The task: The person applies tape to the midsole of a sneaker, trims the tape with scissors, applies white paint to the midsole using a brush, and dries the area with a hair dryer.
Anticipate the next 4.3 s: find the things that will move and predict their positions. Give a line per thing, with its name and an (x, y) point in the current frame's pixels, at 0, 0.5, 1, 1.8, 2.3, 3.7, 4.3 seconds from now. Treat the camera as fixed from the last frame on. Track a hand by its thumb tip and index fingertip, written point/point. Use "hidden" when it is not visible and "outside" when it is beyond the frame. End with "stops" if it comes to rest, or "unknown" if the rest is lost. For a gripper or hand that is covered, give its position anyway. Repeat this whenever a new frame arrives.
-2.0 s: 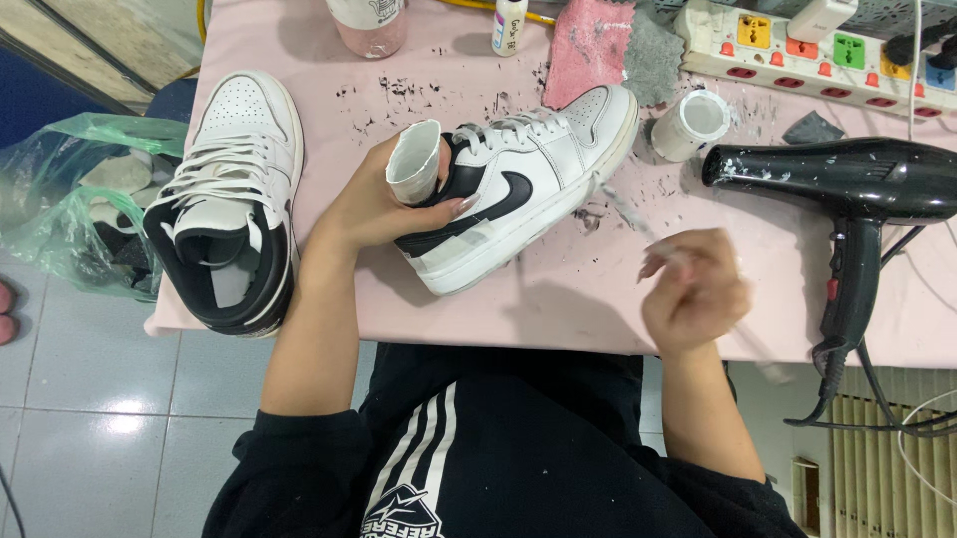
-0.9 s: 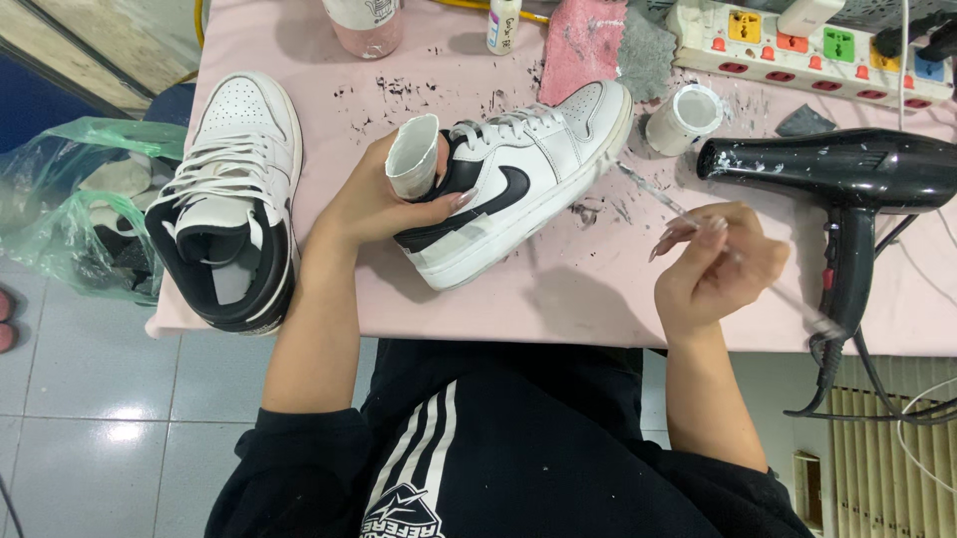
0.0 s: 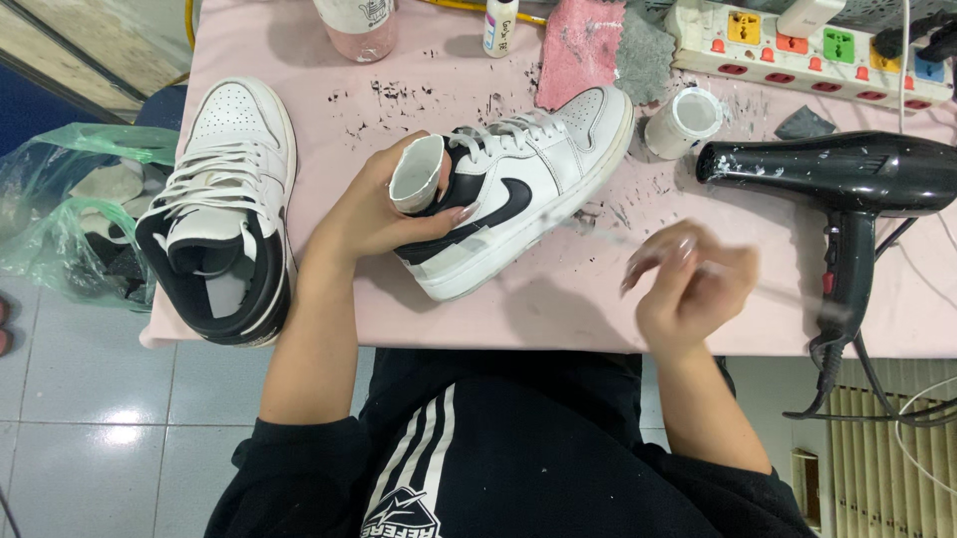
small white paper paint cup: (419, 173) (421, 178) (438, 204) (435, 197) (429, 194) (433, 190) (429, 181)
thin clear-handled paintbrush: (703, 265) (649, 286) (689, 267) (735, 260) (738, 255) (617, 317) (796, 273)
left hand: (462, 222)/(435, 191) (464, 224)/(439, 193) (473, 236)/(460, 196) (472, 233)/(462, 190) (468, 230)/(450, 197) (469, 228)/(461, 186) (469, 224)/(444, 194)
right hand: (683, 243)/(698, 249) (660, 265)/(648, 275) (703, 256)/(716, 259) (739, 249)/(750, 246) (729, 244)/(740, 244) (616, 294)/(616, 300) (797, 261)/(796, 260)

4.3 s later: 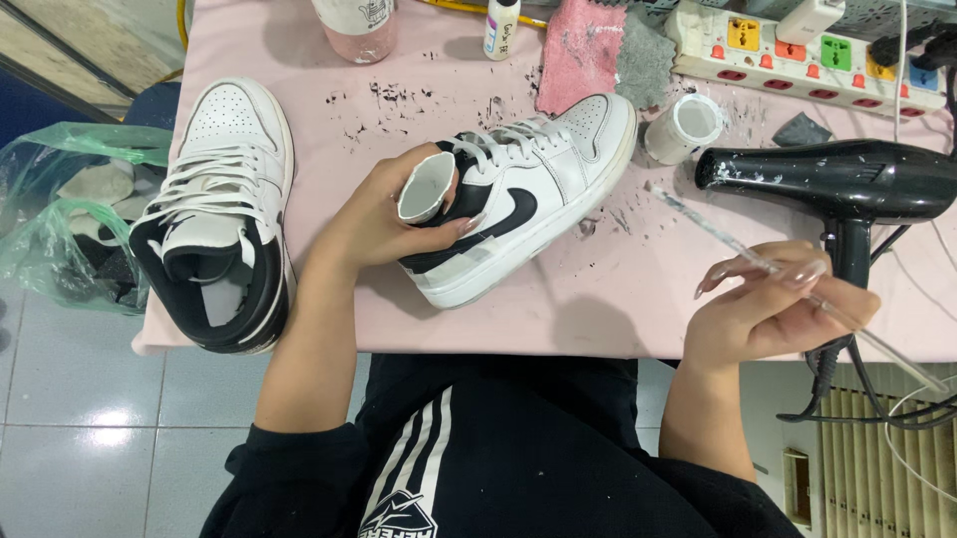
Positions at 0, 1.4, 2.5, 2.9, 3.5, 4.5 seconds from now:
small white paper paint cup: (426, 188) (409, 190) (407, 188) (407, 188) (412, 189) (417, 191)
thin clear-handled paintbrush: (796, 285) (727, 245) (735, 229) (740, 244) (727, 244) (773, 204)
right hand: (797, 274)/(796, 272) (718, 219)/(712, 228) (749, 210)/(752, 226) (748, 219)/(749, 241) (738, 227)/(746, 243) (763, 175)/(768, 205)

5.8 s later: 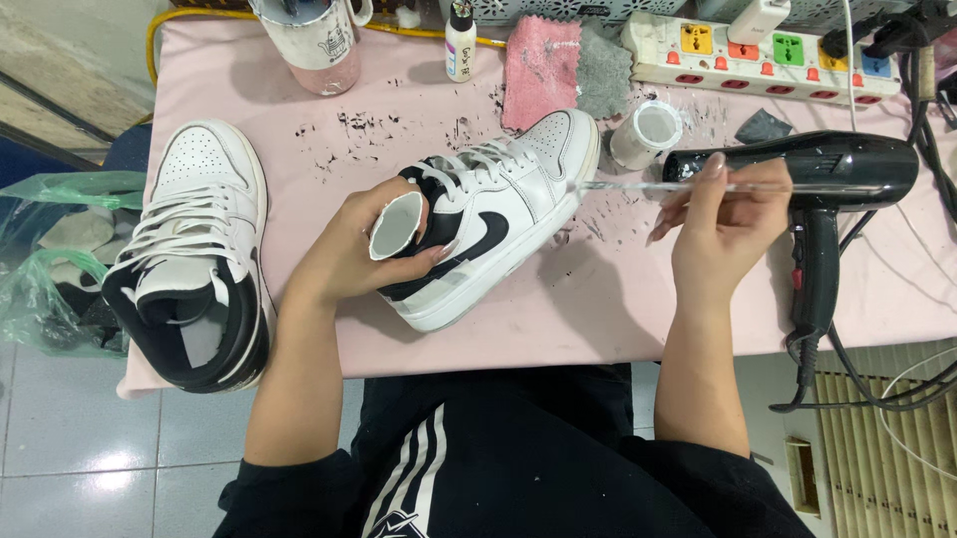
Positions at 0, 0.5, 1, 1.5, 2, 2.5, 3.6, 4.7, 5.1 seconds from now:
white and black sneaker with taped midsole: (492, 218) (492, 218) (491, 219) (488, 217) (483, 211) (486, 183) (481, 197) (483, 222) (486, 222)
small white paper paint cup: (396, 226) (395, 228) (393, 226) (389, 221) (373, 208) (379, 199) (353, 266) (369, 280) (365, 284)
thin clear-handled paintbrush: (710, 187) (718, 201) (715, 212) (688, 241) (757, 251) hidden (589, 224) stops
black hair dryer: (813, 175) (813, 175) (813, 175) (813, 175) (813, 175) (813, 175) (888, 170) (847, 237) (844, 255)
left hand: (441, 258)/(413, 232) (440, 260)/(413, 234) (440, 257)/(412, 232) (438, 255)/(406, 230) (431, 238)/(399, 221) (451, 214)/(412, 210) (430, 247)/(389, 245) (435, 267)/(399, 263) (432, 270)/(397, 266)
right hand: (729, 156)/(739, 183) (710, 175)/(721, 196) (705, 186)/(714, 201) (679, 206)/(683, 219) (753, 229)/(753, 235) (601, 176)/(583, 138) (819, 266)/(853, 267) (767, 289)/(821, 266) (768, 293)/(818, 273)

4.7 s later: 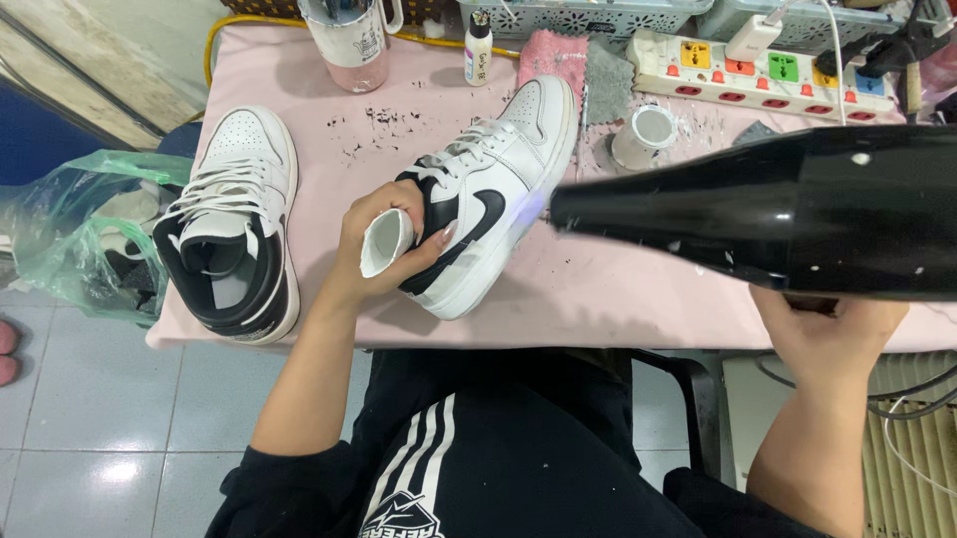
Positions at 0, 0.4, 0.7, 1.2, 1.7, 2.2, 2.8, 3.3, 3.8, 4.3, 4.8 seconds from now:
white and black sneaker with taped midsole: (490, 196) (494, 196) (494, 200) (497, 205) (494, 205) (493, 210) (492, 209) (491, 201) (495, 182) (499, 193) (483, 176)
small white paper paint cup: (387, 242) (383, 245) (376, 252) (371, 263) (370, 261) (370, 268) (369, 267) (388, 246) (405, 219) (397, 243) (394, 220)
black hair dryer: (822, 217) (821, 235) (828, 233) (856, 195) (835, 222) (828, 240) (862, 214) (799, 272) (766, 328) (857, 208) (854, 150)
left hand: (446, 235)/(415, 227) (443, 239)/(412, 231) (443, 244)/(412, 235) (440, 251)/(409, 244) (438, 251)/(407, 245) (438, 256)/(407, 251) (437, 256)/(406, 250) (449, 238)/(417, 233) (461, 216)/(427, 216) (461, 232)/(427, 230) (458, 210)/(424, 215)
right hand: (752, 269)/(800, 245) (755, 275)/(799, 253) (763, 275)/(814, 254) (801, 252)/(836, 248) (770, 259)/(839, 227) (766, 268)/(842, 233) (789, 251)/(850, 232) (747, 287)/(805, 252) (761, 284)/(837, 250) (792, 249)/(862, 230) (801, 242)/(850, 230)

